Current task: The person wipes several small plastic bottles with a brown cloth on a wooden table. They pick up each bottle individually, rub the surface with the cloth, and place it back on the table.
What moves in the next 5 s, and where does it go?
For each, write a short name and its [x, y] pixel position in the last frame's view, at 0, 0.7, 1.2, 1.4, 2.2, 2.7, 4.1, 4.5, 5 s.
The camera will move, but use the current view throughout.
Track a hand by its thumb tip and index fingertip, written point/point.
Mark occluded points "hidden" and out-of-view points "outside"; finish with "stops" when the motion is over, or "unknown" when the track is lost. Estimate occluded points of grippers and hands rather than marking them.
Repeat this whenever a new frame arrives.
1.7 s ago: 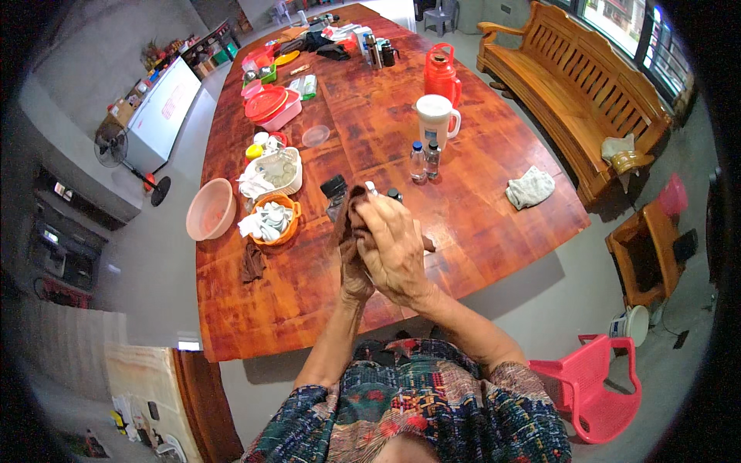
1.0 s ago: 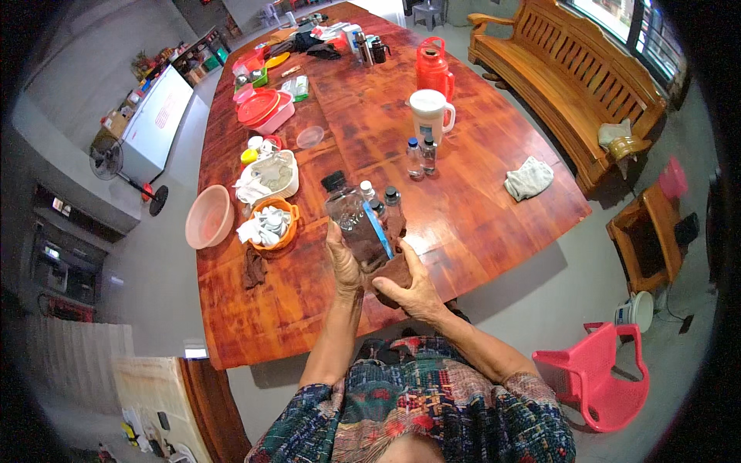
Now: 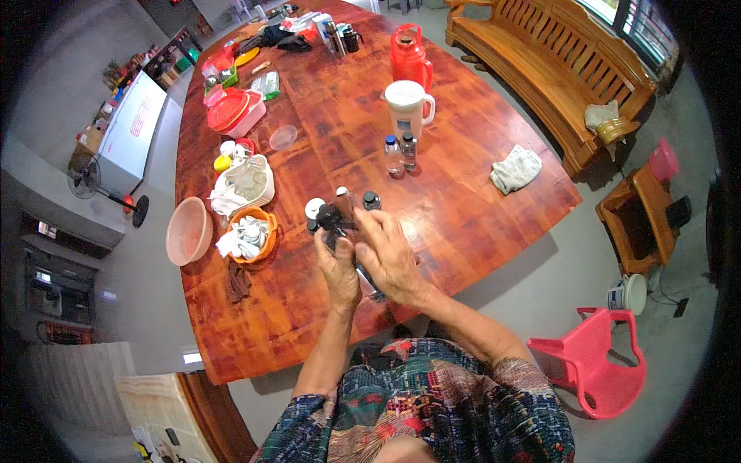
brown cloth: [347, 214] [439, 240] [467, 237] [473, 233] [462, 230] [454, 217] [333, 199] [360, 235] [380, 213]
clear bottle with black cap and blue label: [347, 245] [421, 185] [412, 175] [414, 170] [419, 163] stops
clear bottle with black cap: [372, 204] [372, 204] [372, 204] [372, 204] [372, 204] [392, 199] [365, 240] [350, 216] [397, 251]
left hand: [347, 241]/[338, 221] [434, 188]/[412, 172] [421, 178]/[404, 169] [422, 172]/[404, 162] [386, 206]/[369, 182] [389, 211]/[384, 195] [367, 249]/[358, 217] [360, 258]/[367, 227] [425, 276]/[396, 222]
right hand: [360, 247]/[362, 215] [443, 210]/[438, 213] [472, 225]/[469, 225] [477, 221]/[474, 221] [465, 216]/[462, 215] [451, 213]/[453, 206] [368, 215]/[362, 194] [375, 274]/[366, 255] [389, 209]/[375, 215]

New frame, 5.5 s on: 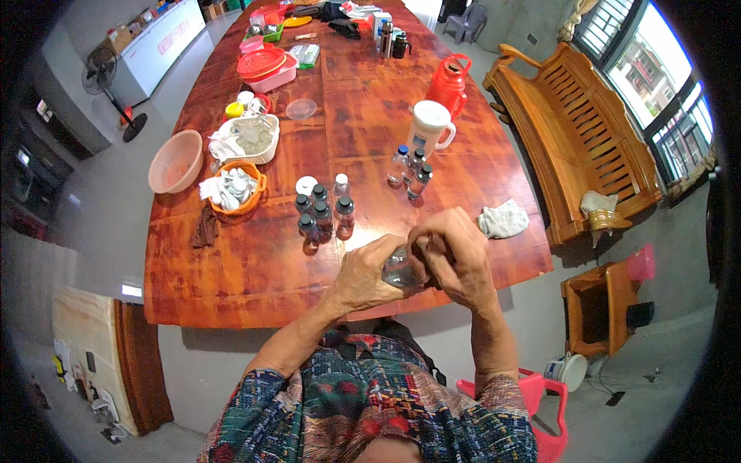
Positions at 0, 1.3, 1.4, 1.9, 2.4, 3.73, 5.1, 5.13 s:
brown cloth: [421, 252] [439, 249] [429, 275] [433, 260] [418, 216] [376, 237] [373, 159] [369, 162]
clear bottle with black cap: [402, 269] [421, 289] [420, 300] [409, 285] [389, 230] [349, 199] [345, 194] [338, 186]
left hand: [419, 284]/[408, 244] [415, 319]/[428, 277] [408, 325]/[423, 290] [404, 314]/[411, 273] [397, 220]/[397, 204] [319, 186]/[350, 176] [339, 197]/[338, 177] [334, 196]/[338, 176]
right hand: [423, 244]/[424, 231] [429, 262]/[427, 252] [421, 291]/[413, 279] [417, 270]/[412, 254] [411, 223]/[421, 205] [422, 198]/[386, 191] [351, 203]/[363, 186] [348, 210]/[361, 190]

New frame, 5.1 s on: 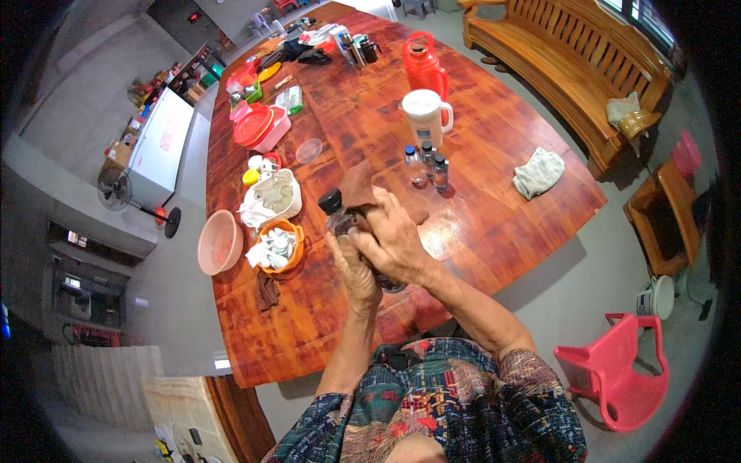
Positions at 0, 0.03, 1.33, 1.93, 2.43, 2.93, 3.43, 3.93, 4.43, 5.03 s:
brown cloth: [359, 188] [356, 193] [366, 241] [385, 273] [409, 225] [341, 197] [362, 222] [386, 251] [412, 272] [360, 220]
clear bottle with black cap: [350, 229] [341, 225] [341, 214] [324, 236] [333, 238] [377, 249] [350, 205] [397, 279] [391, 290] [330, 224]
left hand: [342, 237]/[342, 214] [338, 238]/[341, 214] [315, 222]/[342, 206] [347, 228]/[314, 216] [325, 229]/[324, 215] [391, 255]/[369, 222] [368, 247]/[365, 215] [403, 306]/[403, 257] [418, 305]/[404, 266] [352, 235]/[347, 211]
right hand: [355, 238]/[362, 216] [355, 245]/[362, 220] [373, 268]/[380, 234] [394, 235]/[374, 233] [389, 280]/[395, 245] [362, 196]/[362, 198] [374, 257]/[372, 229] [384, 246]/[378, 250] [408, 261]/[401, 251] [381, 256]/[385, 223]

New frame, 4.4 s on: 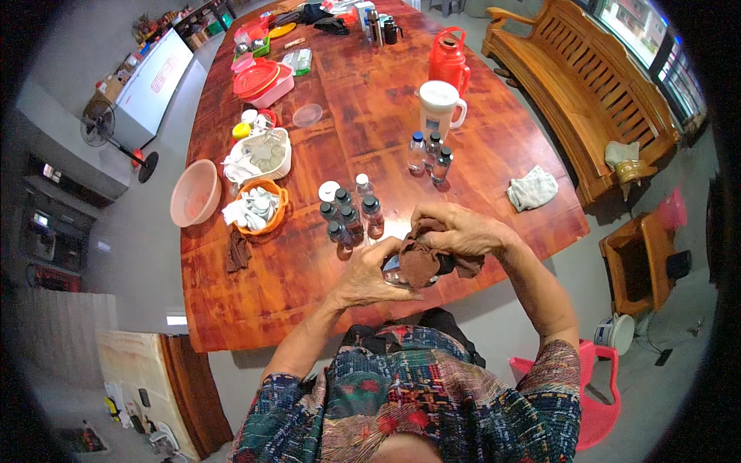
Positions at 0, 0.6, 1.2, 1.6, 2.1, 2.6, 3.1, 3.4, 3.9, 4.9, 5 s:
brown cloth: [424, 257] [383, 192] [407, 286] [445, 199] [445, 251] [469, 239] [473, 241] [463, 243] [370, 187] [417, 225] [406, 197]
clear bottle with black cap: [401, 272] [361, 190] [400, 207] [438, 193] [421, 181] [422, 164] stops
clear bottle with black cap: [373, 214] [373, 214] [373, 214] [373, 214] [373, 214] [373, 214] [373, 214] [373, 214] [379, 214] [394, 213] [384, 211]
left hand: [418, 293]/[409, 250] [375, 206]/[365, 181] [404, 219]/[373, 194] [437, 209]/[421, 191] [429, 194]/[410, 187] [428, 178]/[410, 172] [432, 178]/[413, 169] [426, 199]/[405, 193] [385, 254]/[375, 254] [418, 230]/[394, 207] [413, 228]/[388, 205]
right hand: [422, 245]/[415, 234] [394, 235]/[410, 201] [421, 239]/[399, 240] [441, 230]/[449, 202] [454, 258]/[448, 243] [472, 242]/[469, 236] [475, 247]/[473, 239] [465, 246]/[462, 237] [380, 214]/[373, 192] [403, 174]/[394, 172] [398, 193]/[399, 175]

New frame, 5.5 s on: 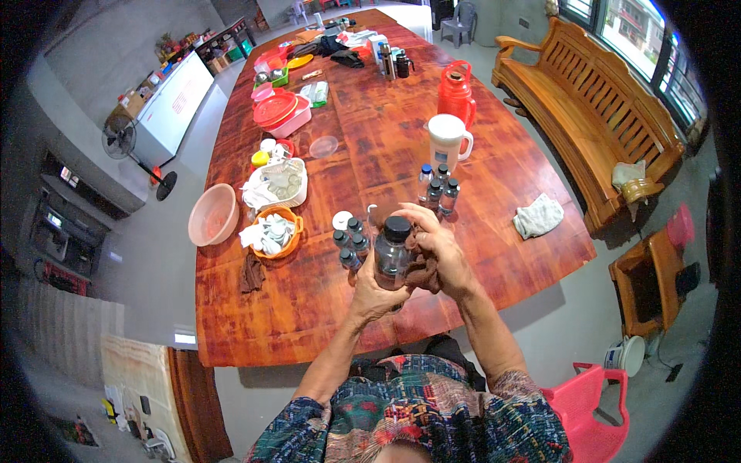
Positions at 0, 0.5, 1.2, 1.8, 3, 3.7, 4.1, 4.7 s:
brown cloth: [421, 266] [418, 294] [419, 218] [369, 206] [374, 279] [366, 242] [403, 259] [401, 261]
clear bottle with black cap: [393, 251] [432, 320] [398, 228] [387, 277] [334, 234] [348, 235] [376, 255] [354, 238]
left hand: [416, 284]/[400, 247] [426, 345]/[440, 280] [417, 276]/[402, 245] [379, 258]/[383, 225] [323, 238]/[323, 217] [355, 253]/[355, 232] [371, 258]/[363, 231] [328, 242]/[347, 222]
right hand: [421, 240]/[398, 222] [425, 291]/[410, 315] [400, 265]/[392, 243] [384, 252]/[377, 222] [385, 244]/[376, 230] [362, 260]/[369, 223] [378, 200]/[368, 211] [419, 233]/[396, 221]

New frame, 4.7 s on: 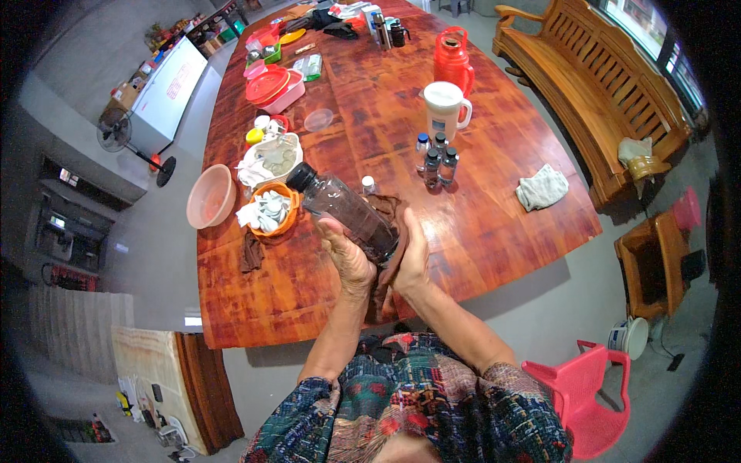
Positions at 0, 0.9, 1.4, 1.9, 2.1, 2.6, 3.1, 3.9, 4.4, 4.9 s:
brown cloth: [391, 237] [387, 185] [363, 192] [356, 176] [371, 168] [388, 187] [351, 180] [385, 281] [411, 187] [378, 192]
clear bottle with black cap: [345, 213] [333, 219] [316, 202] [349, 219] [335, 201] [386, 246] [382, 227] [360, 199] [353, 209] [339, 191]
left hand: [312, 220]/[334, 197] [320, 213]/[334, 196] [331, 219]/[331, 197] [345, 238]/[341, 202] [350, 237]/[344, 205] [365, 254]/[385, 222] [369, 248]/[367, 203] [350, 215]/[341, 169] [351, 202]/[358, 186] [323, 203]/[352, 185]
right hand: [410, 207]/[385, 194] [410, 190]/[401, 183] [357, 232]/[356, 191] [357, 190]/[352, 174] [358, 232]/[357, 206] [402, 185]/[383, 180] [406, 188]/[375, 177] [408, 225]/[379, 225] [390, 226]/[402, 197] [370, 263]/[356, 243]

